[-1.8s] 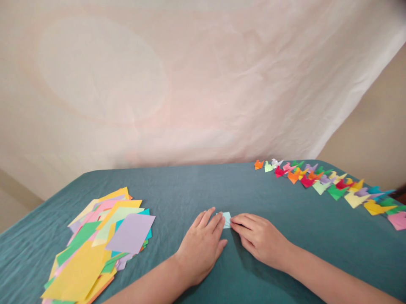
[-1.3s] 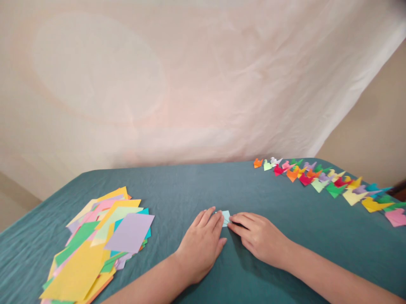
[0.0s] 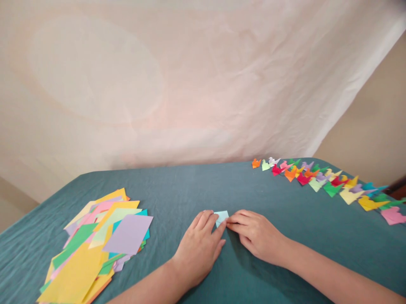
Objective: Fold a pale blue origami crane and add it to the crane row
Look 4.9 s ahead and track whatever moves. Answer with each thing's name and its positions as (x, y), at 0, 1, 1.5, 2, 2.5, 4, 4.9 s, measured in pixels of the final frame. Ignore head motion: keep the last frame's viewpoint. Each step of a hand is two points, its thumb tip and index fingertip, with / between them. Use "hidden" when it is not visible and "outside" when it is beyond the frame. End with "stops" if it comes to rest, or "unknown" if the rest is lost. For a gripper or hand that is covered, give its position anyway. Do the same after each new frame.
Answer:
left hand: (225, 241)/(229, 223) (218, 233)/(222, 222) (223, 237)/(222, 221) (224, 240)/(227, 222) (223, 237)/(222, 217) (223, 227)/(224, 209) (226, 230)/(227, 209)
right hand: (240, 231)/(224, 229) (242, 232)/(225, 231) (240, 233)/(226, 231) (240, 232)/(224, 229) (241, 233)/(225, 230) (240, 226)/(224, 226) (235, 223)/(226, 206)

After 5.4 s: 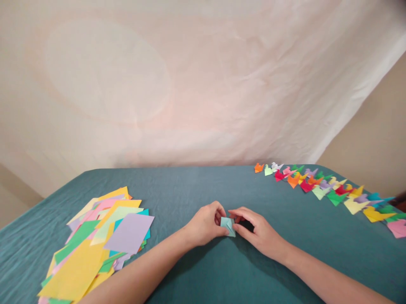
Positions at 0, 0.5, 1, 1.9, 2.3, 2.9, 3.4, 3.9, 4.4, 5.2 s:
left hand: (228, 234)/(226, 219) (232, 223)/(229, 211) (230, 224)/(232, 212) (222, 245)/(233, 237) (219, 247)/(231, 240) (220, 246)/(232, 242) (221, 246)/(232, 243) (224, 244)/(237, 236) (226, 246)/(235, 238) (226, 247)/(236, 239)
right hand: (236, 226)/(229, 216) (238, 219)/(236, 219) (237, 222)/(237, 227) (235, 222)/(235, 226) (235, 222)/(237, 226) (236, 223)/(237, 227) (236, 222)/(237, 227) (237, 223)/(237, 227) (237, 222)/(237, 227) (239, 220)/(237, 214)

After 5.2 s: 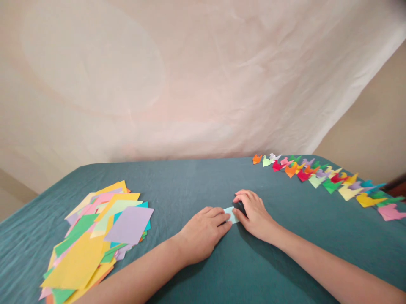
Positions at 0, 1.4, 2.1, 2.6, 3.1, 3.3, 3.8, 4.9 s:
left hand: (225, 234)/(235, 227) (228, 229)/(228, 207) (220, 223)/(224, 223) (221, 219)/(224, 222) (223, 220)/(222, 216) (221, 219)/(221, 220) (220, 220)/(224, 221) (223, 235)/(231, 220)
right hand: (237, 210)/(235, 203) (233, 217)/(235, 212) (232, 225)/(230, 222) (236, 223)/(230, 225) (235, 215)/(233, 221) (236, 216)/(233, 222) (234, 223)/(232, 224) (235, 214)/(236, 220)

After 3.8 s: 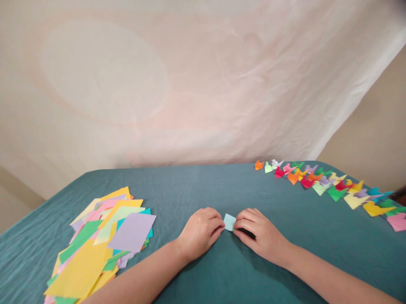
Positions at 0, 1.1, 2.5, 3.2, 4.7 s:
left hand: (223, 228)/(226, 229) (225, 244)/(233, 228) (223, 245)/(232, 230) (220, 250)/(232, 238) (224, 224)/(224, 227)
right hand: (237, 231)/(235, 233) (237, 222)/(239, 228) (241, 230)/(231, 228) (236, 226)/(236, 229) (237, 224)/(238, 229)

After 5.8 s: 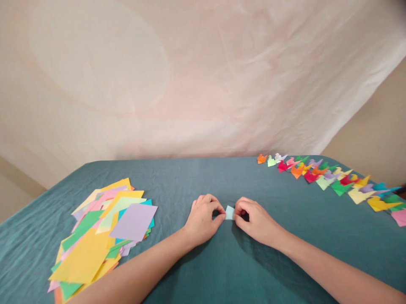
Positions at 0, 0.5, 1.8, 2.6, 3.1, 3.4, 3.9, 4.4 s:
left hand: (223, 215)/(225, 215) (236, 248)/(238, 220) (236, 245)/(235, 221) (234, 243)/(235, 220) (234, 240)/(234, 222) (234, 239)/(235, 222) (234, 241)/(234, 220) (234, 241)/(233, 219)
right hand: (239, 216)/(239, 220) (238, 215)/(239, 219) (245, 217)/(235, 216) (242, 228)/(237, 222) (249, 227)/(243, 228) (246, 225)/(240, 222) stops

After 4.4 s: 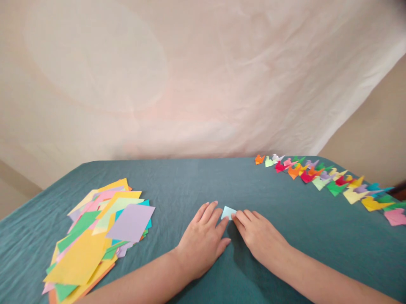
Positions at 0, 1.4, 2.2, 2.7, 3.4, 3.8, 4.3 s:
left hand: (231, 241)/(231, 219) (230, 238)/(229, 220) (225, 230)/(228, 225) (222, 224)/(229, 218) (225, 221)/(225, 204) (228, 227)/(231, 213) (220, 225)/(233, 214)
right hand: (243, 227)/(237, 226) (242, 227)/(237, 227) (248, 213)/(237, 216) (236, 218)/(237, 213) (235, 223)/(233, 216) (236, 216)/(236, 221) (234, 211)/(227, 210)

